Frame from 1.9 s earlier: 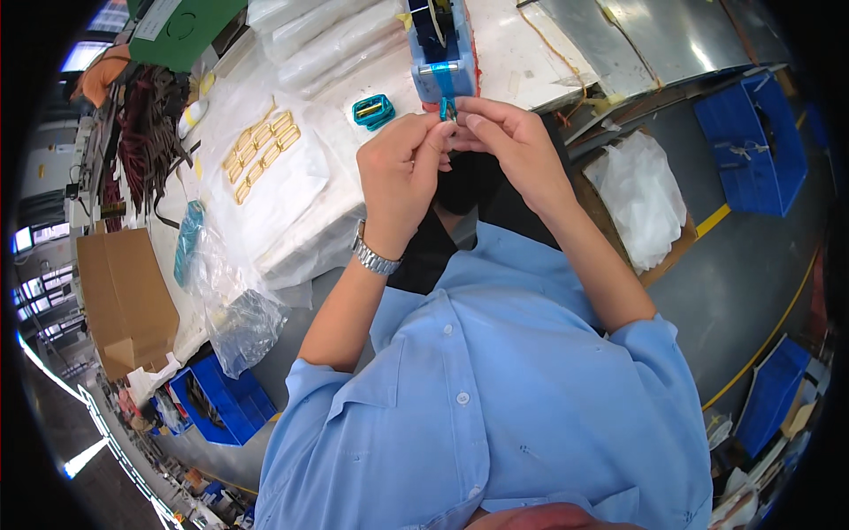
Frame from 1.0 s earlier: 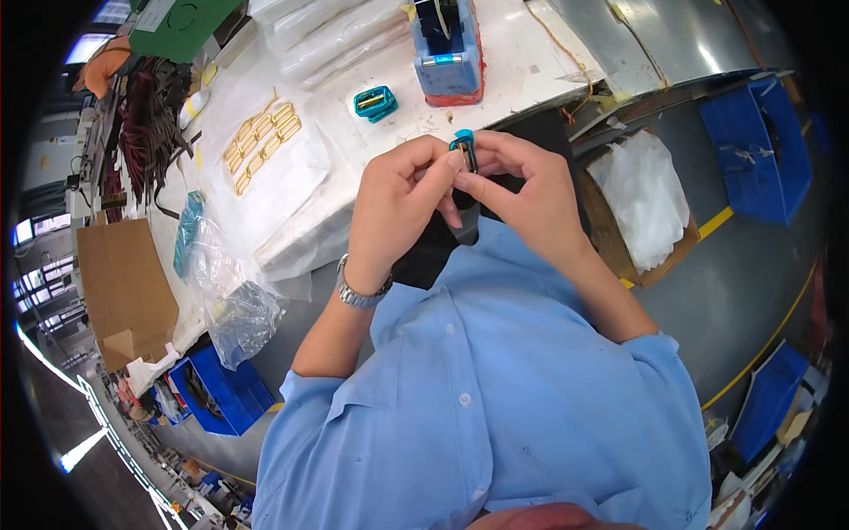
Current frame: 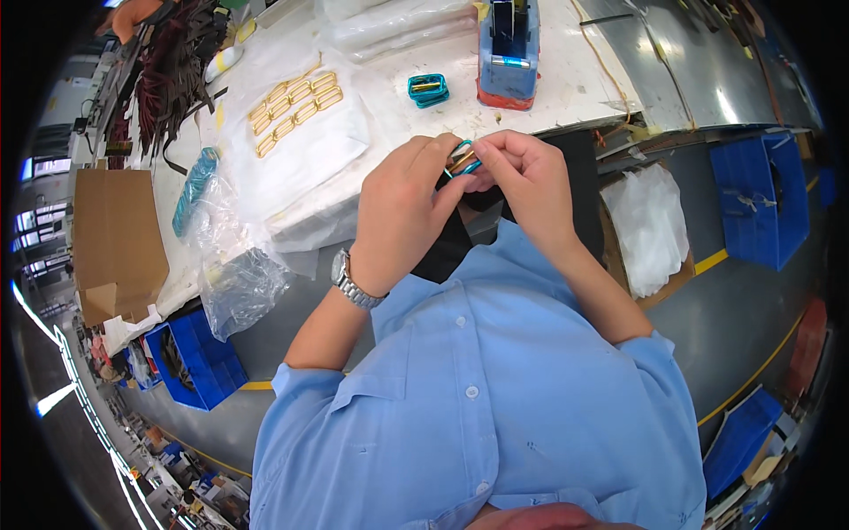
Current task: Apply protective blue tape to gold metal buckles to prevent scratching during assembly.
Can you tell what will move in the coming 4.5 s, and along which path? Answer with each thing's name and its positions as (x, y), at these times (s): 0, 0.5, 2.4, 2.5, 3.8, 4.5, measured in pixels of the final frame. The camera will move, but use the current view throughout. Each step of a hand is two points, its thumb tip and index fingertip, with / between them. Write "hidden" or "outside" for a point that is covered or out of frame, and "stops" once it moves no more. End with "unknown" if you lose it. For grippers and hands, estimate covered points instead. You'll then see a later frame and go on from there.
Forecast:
gold metal buckle with blue tape: (463, 160) (422, 79) stops
gold metal buckle: (329, 98) hidden hidden hidden (466, 135) (499, 150)
left hand: (463, 180)/(457, 145) (416, 94)/(420, 68) (331, 99)/(329, 92) (329, 99)/(328, 93) (453, 133)/(455, 132) (487, 139)/(486, 144)
right hand: (478, 147)/(470, 153) (484, 166)/(472, 156) (580, 122)/(554, 126) (590, 98)/(567, 100) (515, 155)/(511, 164) (507, 165)/(492, 155)

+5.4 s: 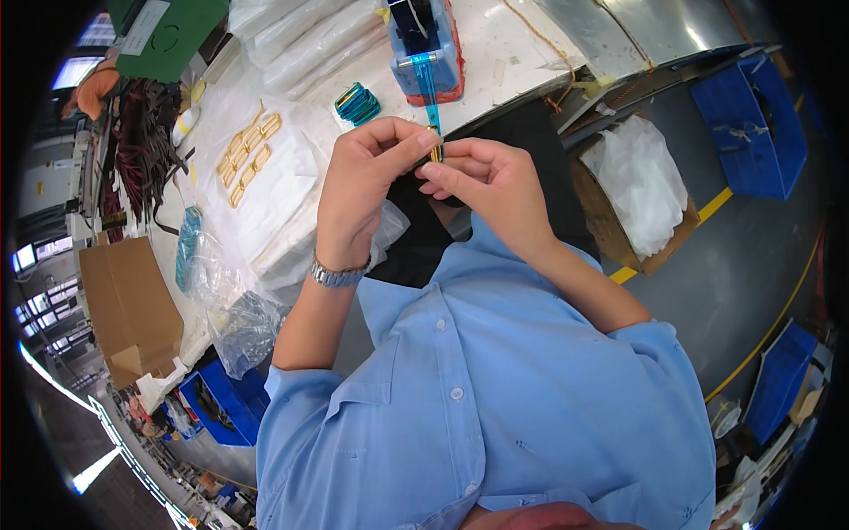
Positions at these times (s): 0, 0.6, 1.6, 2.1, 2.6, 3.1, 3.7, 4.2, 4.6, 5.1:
gold metal buckle: (435, 150) (437, 142) (438, 142) (434, 133) (438, 116) (428, 124) (428, 132) (427, 136) (428, 115) (428, 113)
strip of blue tape: (428, 101) (433, 100) (430, 95) (429, 90) (433, 83) (422, 86) (423, 91) (421, 88) (420, 81) (425, 79)
left hand: (429, 134)/(431, 139) (422, 137)/(433, 133) (433, 137)/(445, 145) (425, 133)/(438, 140) (433, 140)/(442, 147) (422, 145)/(422, 141) (429, 134)/(434, 146) (425, 117)/(422, 140) (427, 107)/(417, 133) (420, 114)/(430, 127)
right hand: (434, 167)/(429, 159) (442, 161)/(430, 154) (446, 161)/(431, 168) (440, 152)/(436, 105) (432, 131)/(428, 110) (430, 141)/(420, 127) (444, 149)/(423, 162) (432, 153)/(433, 100) (424, 135)/(427, 100) (430, 110)/(427, 98)

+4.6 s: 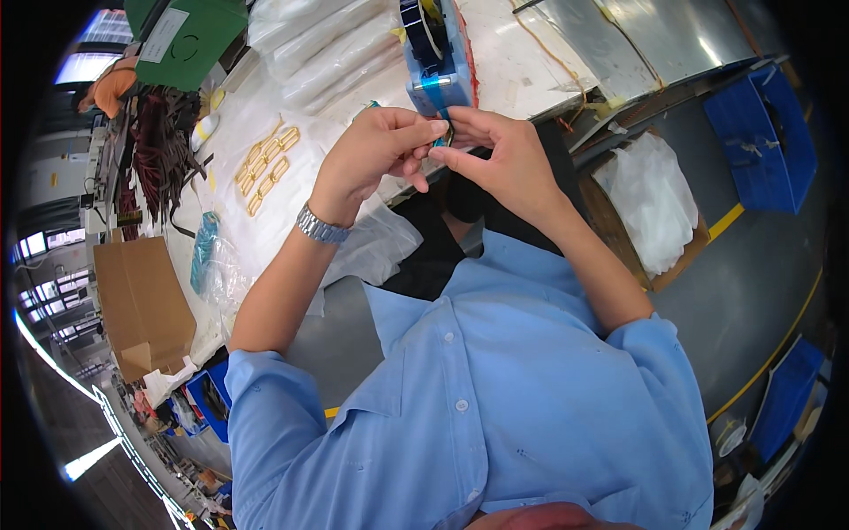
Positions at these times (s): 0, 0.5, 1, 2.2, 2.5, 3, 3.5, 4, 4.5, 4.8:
gold metal buckle: (443, 135) (443, 133) (449, 135) (458, 114) (456, 120) (462, 118) (447, 158) (435, 191) (356, 113) (370, 108)
strip of blue tape: (436, 101) (441, 99) (441, 98) (445, 92) (449, 90) (452, 87) hidden hidden hidden hidden
left hand: (442, 127)/(433, 152) (436, 134)/(446, 146) (437, 130)/(455, 141) (455, 136)/(459, 123) (456, 134)/(461, 120) (460, 135)/(464, 120) (431, 173)/(449, 171) (412, 192)/(427, 194) (347, 119)/(351, 105) (358, 115)/(359, 106)
right hand: (439, 155)/(442, 120) (445, 131)/(443, 118) (446, 116)/(440, 123) (454, 107)/(437, 110) (446, 111)/(440, 112) (448, 108)/(444, 112) (454, 162)/(431, 134) (444, 205)/(427, 171) (414, 178)/(397, 133) (406, 173)/(393, 137)

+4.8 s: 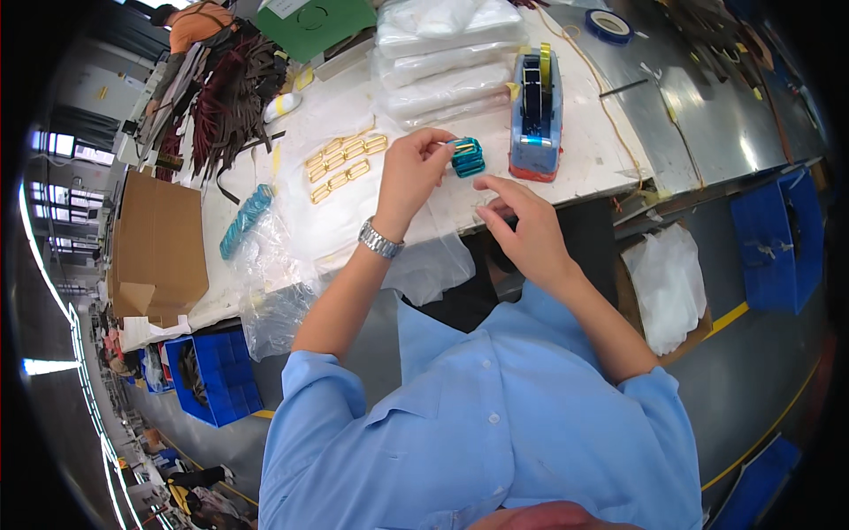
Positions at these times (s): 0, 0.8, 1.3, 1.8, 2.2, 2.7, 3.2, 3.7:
stack of blue-taped buckles: (468, 159) (476, 161) (481, 167) (479, 173) (475, 198) (477, 238) (494, 269) (484, 274)
left hand: (451, 150)/(452, 142) (474, 175)/(470, 153) (482, 178)/(481, 151) (481, 185)/(483, 149) (479, 206)/(477, 166) (485, 254)/(482, 219) (486, 277)/(487, 255) (486, 288)/(476, 263)
right hand: (484, 215)/(483, 180) (478, 204)/(488, 151) (491, 214)/(498, 168) (497, 165)/(472, 170) (486, 175)/(463, 178) (493, 185)/(455, 211) (491, 209)/(476, 228) (475, 219)/(463, 232)

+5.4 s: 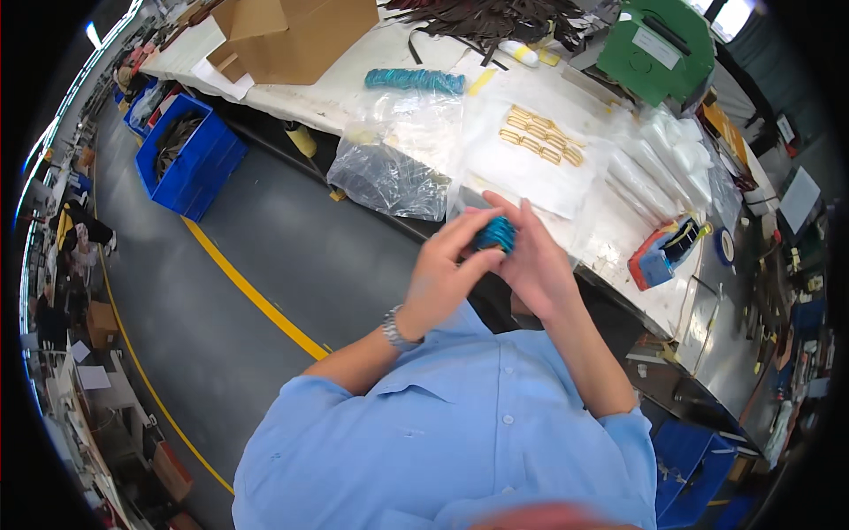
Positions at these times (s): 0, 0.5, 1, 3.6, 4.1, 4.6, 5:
stack of blue-taped buckles: (495, 236) (376, 210) (401, 168) (371, 93) stops
clear plastic bag of taped buckles: (401, 146) (401, 146) (400, 128) (374, 139) (381, 131) stops
left hand: (492, 255)/(496, 213) (364, 207)/(380, 201) (387, 162)/(402, 165) (349, 145)/(356, 120) (294, 211)/(302, 193) (512, 310)/(536, 307) (515, 224)/(531, 223)
right hand: (529, 204)/(485, 197) (420, 191)/(409, 158) (415, 154)/(425, 157) unknown

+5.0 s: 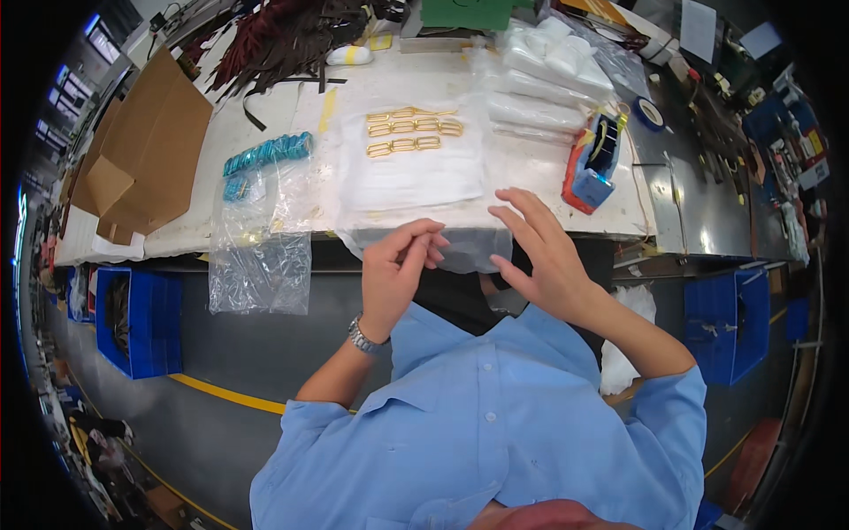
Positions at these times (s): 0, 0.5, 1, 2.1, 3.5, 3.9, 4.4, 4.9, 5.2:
gold metal buckle: (427, 143) (426, 143) hidden (600, 150) (574, 230) stops
left hand: (428, 237)/(442, 226) (416, 143)/(416, 143) (416, 146)/(418, 142) (602, 147)/(599, 152) (577, 220)/(570, 225) (574, 220)/(569, 224) (576, 220)/(570, 226) (568, 226)/(567, 229) (566, 223)/(566, 231)
right hand: (503, 259)/(496, 216) (480, 222)/(476, 195) (489, 241)/(486, 204) (590, 175)/(582, 181) (572, 243)/(560, 234) (572, 245)/(558, 231) (570, 238)/(560, 231) (578, 241)/(564, 234) (578, 241)/(563, 237)

